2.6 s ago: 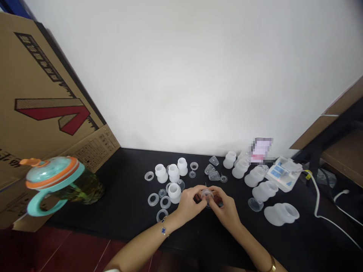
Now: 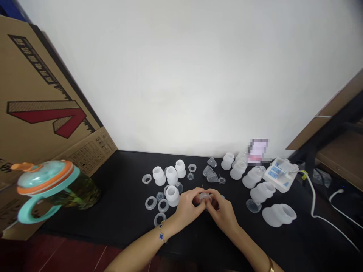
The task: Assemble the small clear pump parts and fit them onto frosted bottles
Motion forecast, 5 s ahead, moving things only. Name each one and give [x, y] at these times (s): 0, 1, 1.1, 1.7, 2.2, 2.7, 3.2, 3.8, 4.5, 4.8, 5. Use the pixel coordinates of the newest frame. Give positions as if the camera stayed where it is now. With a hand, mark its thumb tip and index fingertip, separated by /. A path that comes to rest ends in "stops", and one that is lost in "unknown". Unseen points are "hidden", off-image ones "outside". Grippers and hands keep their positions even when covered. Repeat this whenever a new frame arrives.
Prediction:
left hand: [203, 201]/[207, 195] [203, 197]/[206, 191] [204, 197]/[206, 190] [206, 201]/[207, 192] [207, 202]/[207, 194] [205, 201]/[208, 192] [202, 199]/[208, 188] [203, 200]/[206, 187] [204, 200]/[202, 194] stops
right hand: [207, 199]/[204, 193] [206, 198]/[205, 203] [206, 199]/[205, 203] [206, 199]/[207, 206] [207, 200]/[208, 208] [207, 199]/[209, 208] [205, 199]/[203, 201] [205, 198]/[205, 204] [206, 199]/[210, 207] [206, 197]/[206, 203] [205, 198]/[202, 198]

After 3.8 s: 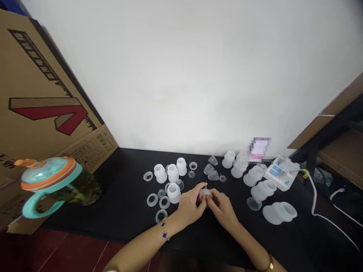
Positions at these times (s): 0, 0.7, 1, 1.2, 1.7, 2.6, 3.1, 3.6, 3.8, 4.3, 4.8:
left hand: [204, 197]/[207, 185] [205, 197]/[203, 192] [204, 195]/[202, 190] [203, 195]/[202, 190] [205, 194]/[203, 196] [204, 193]/[199, 202] stops
right hand: [206, 195]/[206, 201] [207, 196]/[211, 204] [206, 195]/[207, 201] [206, 195]/[203, 195] [207, 194]/[204, 193] [206, 194]/[205, 196] [206, 194]/[205, 198] [206, 195]/[205, 197] [206, 194]/[205, 198] [206, 195]/[206, 200] [206, 195]/[207, 201]

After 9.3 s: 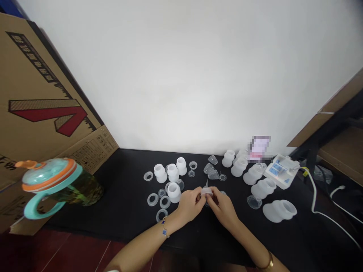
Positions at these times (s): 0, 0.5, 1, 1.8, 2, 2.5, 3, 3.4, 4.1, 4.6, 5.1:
left hand: [204, 194]/[201, 202] [204, 194]/[200, 204] [203, 194]/[200, 204] [204, 194]/[199, 205] [204, 194]/[199, 205] [203, 194]/[198, 205] [205, 192]/[203, 188] [202, 190]/[204, 189] [205, 190]/[205, 190] stops
right hand: [207, 194]/[205, 195] [206, 194]/[207, 199] [206, 194]/[206, 199] [206, 194]/[206, 199] [206, 195]/[208, 200] [206, 195]/[210, 201] [206, 194]/[209, 203] [206, 194]/[204, 186] [207, 192]/[203, 190] stops

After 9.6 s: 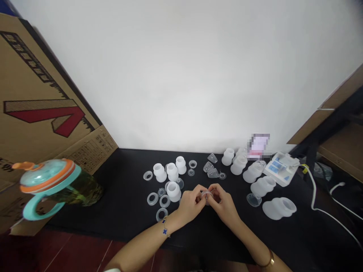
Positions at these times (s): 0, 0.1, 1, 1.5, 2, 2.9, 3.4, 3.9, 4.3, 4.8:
left hand: [206, 194]/[208, 194] [205, 195]/[208, 194] [206, 196]/[209, 195] [206, 195]/[208, 195] [206, 195]/[208, 194] [203, 193]/[208, 191] [203, 190]/[206, 186] [205, 189]/[205, 189] stops
right hand: [206, 193]/[207, 194] [206, 194]/[208, 194] [207, 196]/[209, 195] [208, 196]/[209, 195] [207, 195]/[208, 194] [207, 192]/[206, 191] [206, 192]/[206, 185] [207, 191]/[205, 185] [207, 191]/[205, 188] [206, 192]/[205, 189]

